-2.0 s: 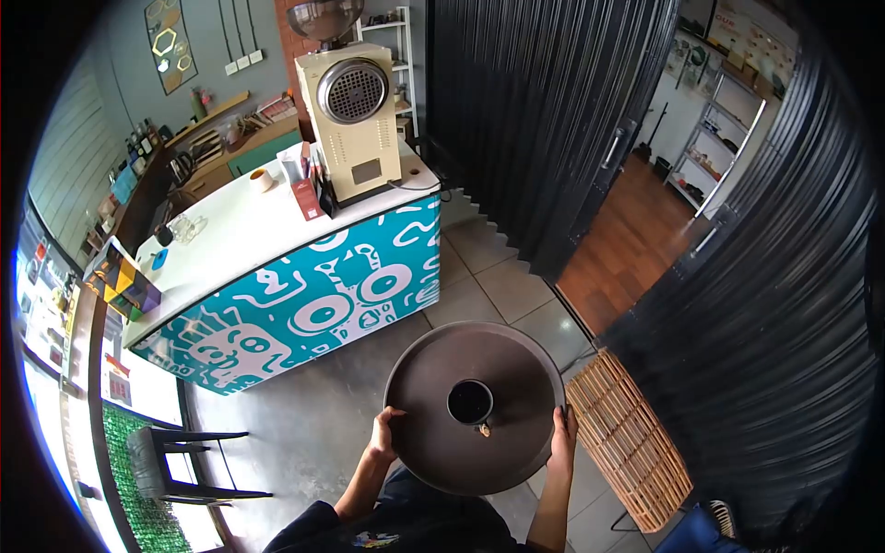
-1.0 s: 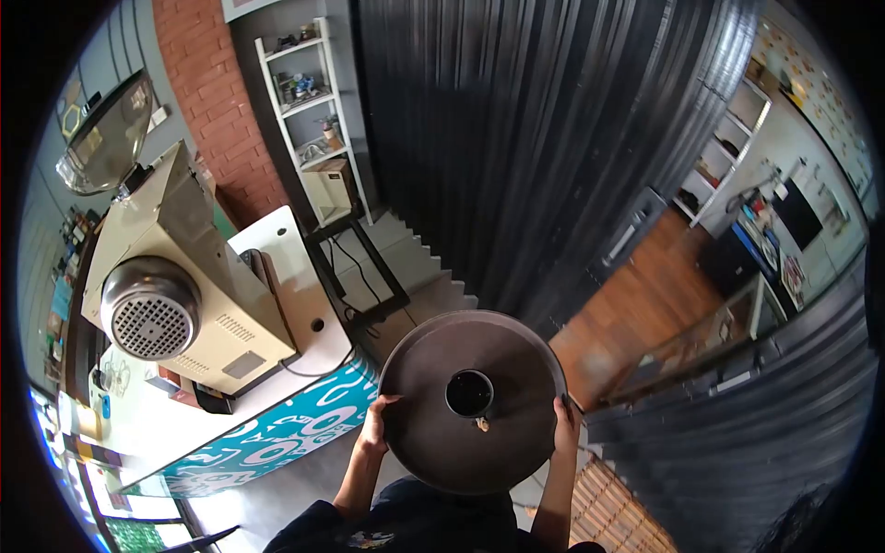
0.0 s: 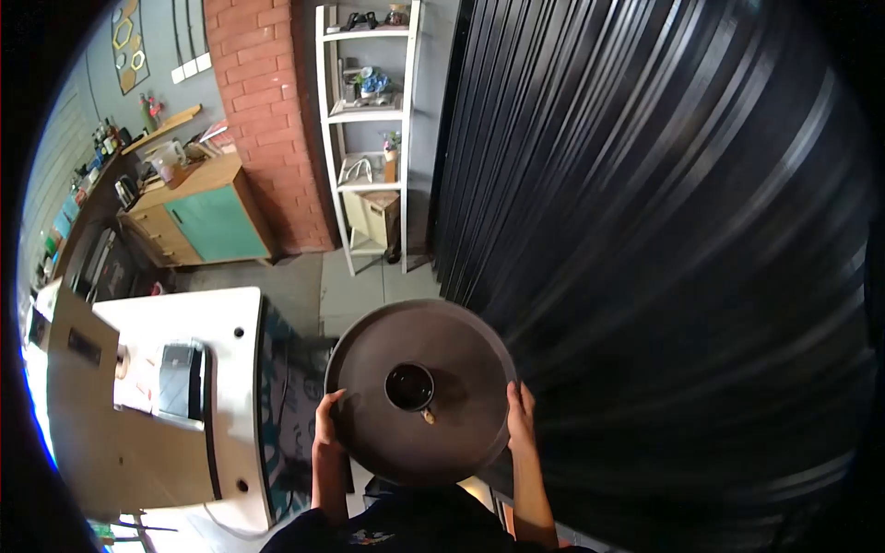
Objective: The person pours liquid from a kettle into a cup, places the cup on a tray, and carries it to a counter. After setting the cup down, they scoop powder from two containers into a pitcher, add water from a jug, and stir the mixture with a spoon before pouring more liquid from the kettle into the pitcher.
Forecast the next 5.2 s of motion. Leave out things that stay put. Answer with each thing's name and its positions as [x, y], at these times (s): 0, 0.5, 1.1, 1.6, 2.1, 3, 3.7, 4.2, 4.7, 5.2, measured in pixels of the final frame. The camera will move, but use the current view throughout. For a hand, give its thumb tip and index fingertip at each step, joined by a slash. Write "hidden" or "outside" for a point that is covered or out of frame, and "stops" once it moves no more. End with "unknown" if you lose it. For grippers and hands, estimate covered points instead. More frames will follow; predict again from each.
round brown serving tray: [422, 391] [396, 263] [320, 195] [250, 192] [207, 197] [204, 187] [208, 178] [198, 177] stops
black cup: [409, 387] [392, 266] [318, 201] [252, 204] [208, 203] [207, 192] [206, 178] [204, 178] [151, 203] [99, 289]
left hand: [334, 393]/[350, 389] [322, 275]/[335, 277] [278, 234]/[286, 231] [224, 233]/[235, 236] [175, 224]/[190, 226] [182, 212]/[192, 222] [188, 202]/[195, 213] [189, 197]/[190, 211] [147, 223]/[150, 228] [108, 289]/[103, 305]
right hand: [512, 384]/[511, 381] [475, 255]/[473, 261] [371, 169]/[372, 180] [283, 167]/[282, 174] [245, 179]/[247, 178] [233, 173]/[235, 169] [211, 178]/[212, 180] [206, 181]/[208, 182] [156, 202]/[160, 202] [105, 280]/[109, 280]

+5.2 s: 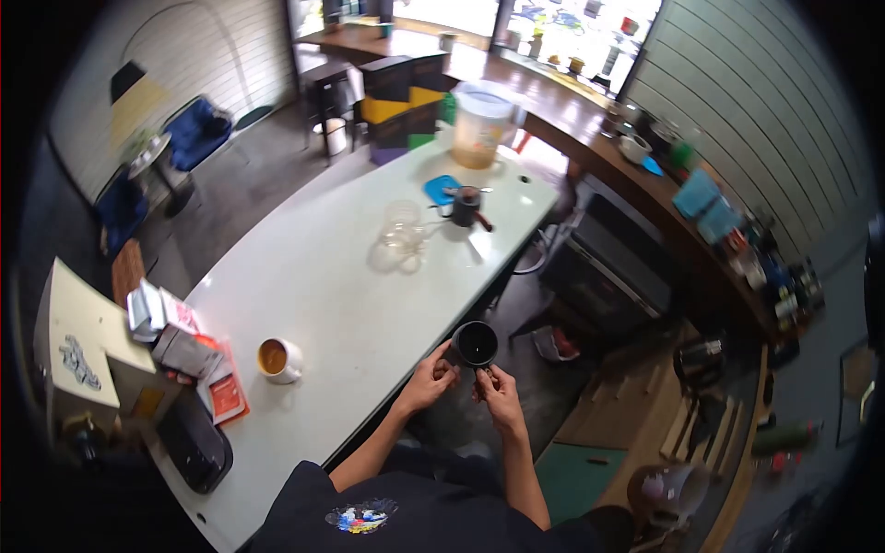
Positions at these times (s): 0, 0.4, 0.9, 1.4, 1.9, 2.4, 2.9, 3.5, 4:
black cup: [474, 343] [394, 325] [372, 297] [356, 287] stops
white mug of coffee: [279, 359] [279, 359] [279, 359] [279, 359] [278, 359] [286, 361] [300, 352] [302, 338] [295, 338]
left hand: [458, 369]/[449, 338] [398, 353]/[376, 326] [384, 321]/[362, 305] [367, 309]/[337, 302] [282, 340]/[246, 340] [297, 344]/[254, 343] [308, 341]/[271, 334] [314, 329]/[275, 318] [310, 325]/[271, 316]
right hand: [478, 369]/[474, 378] [408, 346]/[410, 358] [387, 312]/[394, 323] [371, 299]/[376, 313] [368, 296]/[372, 309] [369, 297]/[373, 307] [365, 298]/[370, 309] [366, 298]/[368, 310] [371, 296]/[374, 294]

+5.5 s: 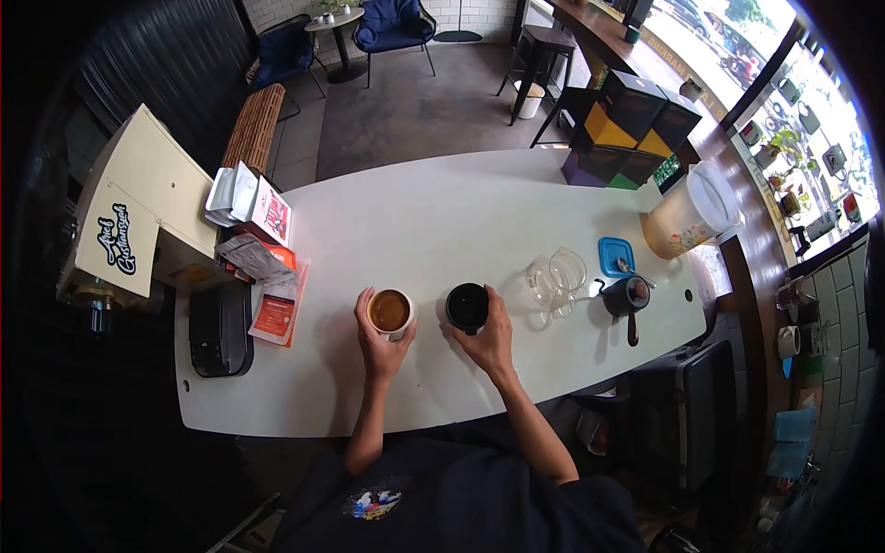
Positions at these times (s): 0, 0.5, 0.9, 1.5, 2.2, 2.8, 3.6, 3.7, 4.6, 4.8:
black cup: [467, 307] [458, 309] [426, 328] [416, 330] [416, 330] [416, 330] [416, 330] [416, 330] hidden hidden
white mug of coffee: [390, 312] [380, 315] [368, 310] [487, 325] [484, 316] [489, 306] [516, 319] [516, 319] hidden hidden
small clear glass pitcher: [556, 279] [556, 279] [556, 279] [556, 279] [558, 301] [551, 328] [537, 316] stops
left hand: [414, 321]/[369, 289] [407, 322]/[365, 294] [392, 317]/[346, 287] [506, 348]/[485, 295] [502, 335]/[480, 290] [501, 324]/[475, 270] [615, 360]/[621, 337] [645, 378]/[651, 353] [721, 478]/[734, 468] [752, 458]/[768, 439]
right hand: [450, 325]/[488, 284] [440, 329]/[479, 288] [438, 351]/[457, 315] [558, 326]/[566, 313] [551, 336]/[546, 338] [538, 370]/[535, 363] [610, 405]/[605, 399] [632, 417]/[627, 412] [698, 520]/[697, 515] [722, 520]/[720, 515]

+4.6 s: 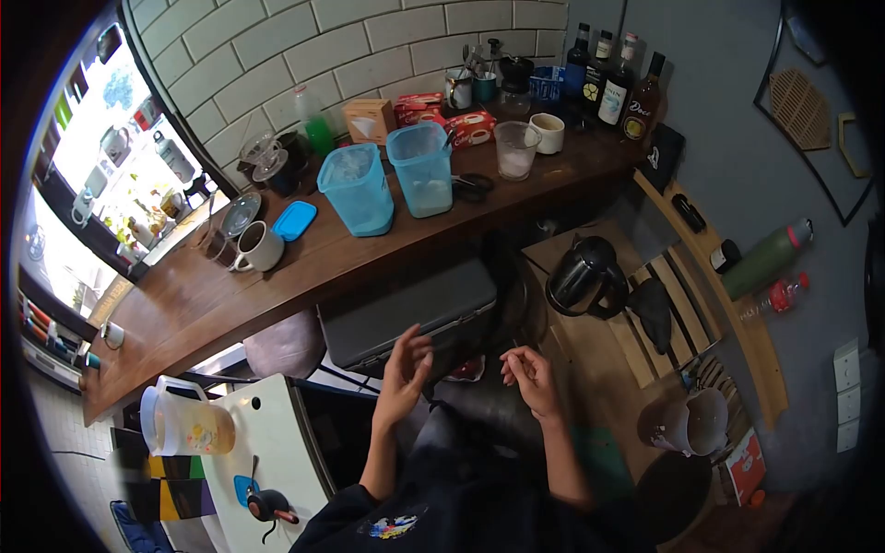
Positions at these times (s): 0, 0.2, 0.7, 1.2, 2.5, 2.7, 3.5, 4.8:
blue plastic powder container: [357, 189] [357, 189] [354, 185] [359, 185] [354, 182] [353, 170] [357, 173] [367, 198]
blue plastic powder container: [422, 170] [422, 170] [422, 170] [422, 170] [430, 174] [429, 173] [426, 170] [439, 190]
long metal spoon: hidden hidden [445, 148] [441, 151] [443, 169] [443, 169] [437, 168] [449, 182]
left hand: [431, 359]/[419, 327] [398, 301]/[368, 272] [388, 222]/[324, 193] [388, 199]/[331, 190] [391, 205]/[327, 196] [379, 201]/[320, 179] [406, 203]/[401, 181] [420, 228]/[416, 206]
right hand: [509, 357]/[502, 360] [513, 311]/[505, 314] [456, 170]/[469, 144] [445, 147]/[441, 147] [462, 175]/[457, 175] [462, 171]/[457, 172] [454, 166]/[451, 169] [467, 184]/[463, 182]

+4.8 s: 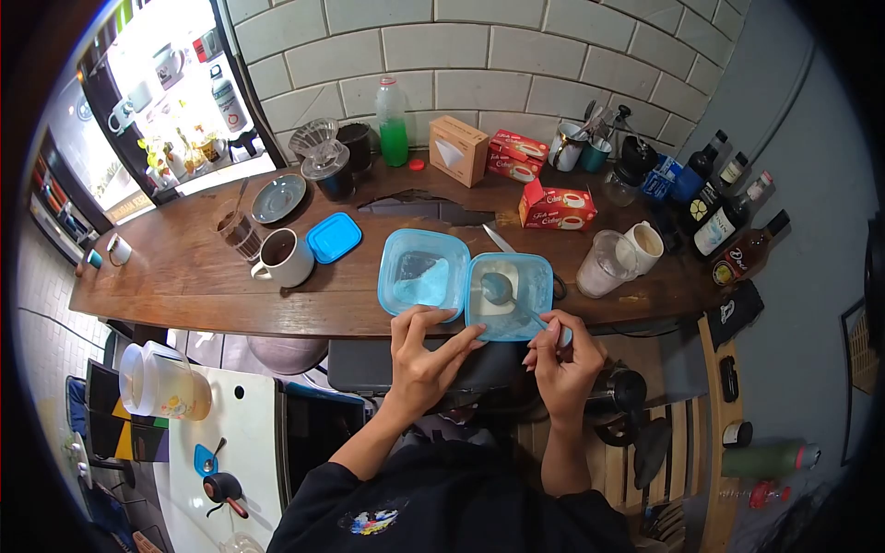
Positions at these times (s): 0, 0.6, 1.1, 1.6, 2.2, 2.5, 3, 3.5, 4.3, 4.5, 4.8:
blue plastic powder container: [423, 275] [424, 269] [424, 267] [423, 262] [421, 236] stops
blue plastic powder container: [509, 294] [509, 290] [509, 287] [507, 283] [502, 256] stops
long metal spoon: [527, 310] [527, 301] [531, 301] [555, 300] [568, 274] [566, 262] [554, 248] [345, 393] [239, 523] [237, 523] [240, 530]
left hand: [472, 344]/[478, 325] [469, 343]/[478, 321] [473, 340]/[481, 318] [472, 335]/[481, 312] [469, 293]/[476, 265] [462, 291]/[476, 260] [404, 370]/[397, 359] [308, 501]/[301, 487] outside outside outside
right hand: [546, 324]/[542, 319] [556, 304]/[543, 306] [571, 305]/[556, 306] [609, 309]/[588, 311] [631, 284]/[609, 285] [630, 272]/[609, 273] [641, 245]/[613, 252] [427, 373]/[402, 377] [239, 503]/[240, 510] [239, 504]/[240, 511] [240, 509]/[242, 517]

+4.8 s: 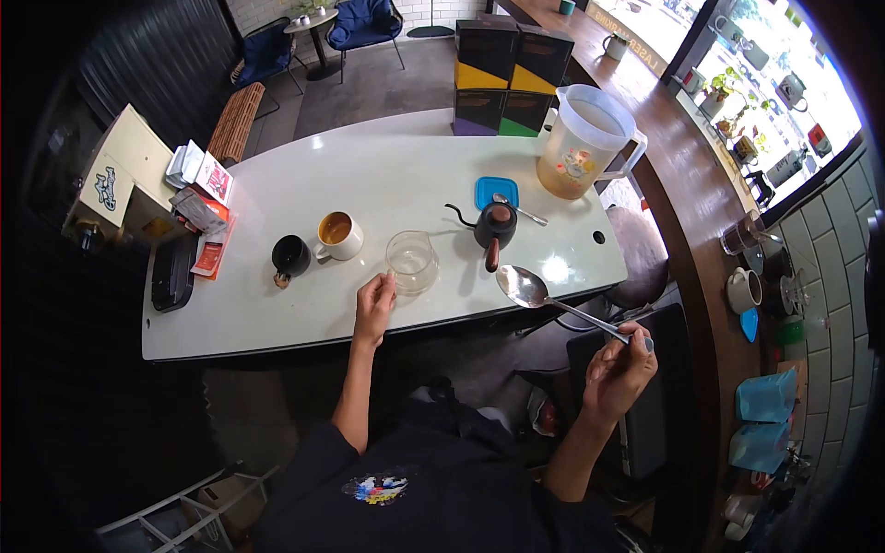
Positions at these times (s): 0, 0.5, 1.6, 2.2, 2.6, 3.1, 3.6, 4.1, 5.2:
small clear glass pitcher: [411, 261] [525, 322] [689, 418] [708, 421] [726, 400] stops
long metal spoon: [573, 311] [612, 355] [740, 470] [787, 458] [802, 413] [789, 401] [787, 402] [788, 404] [788, 414]
left hand: [391, 274]/[393, 295] [502, 336]/[488, 353] [675, 419]/[660, 425] [700, 411]/[684, 420] [721, 388]/[706, 397] stops
right hand: [646, 333]/[623, 329] [674, 382]/[649, 374] [743, 502]/[737, 494] [791, 502]/[788, 488] [818, 420]/[808, 416] [802, 393]/[793, 399] [802, 393]/[790, 401] [803, 396]/[791, 401] [811, 427]/[803, 424]

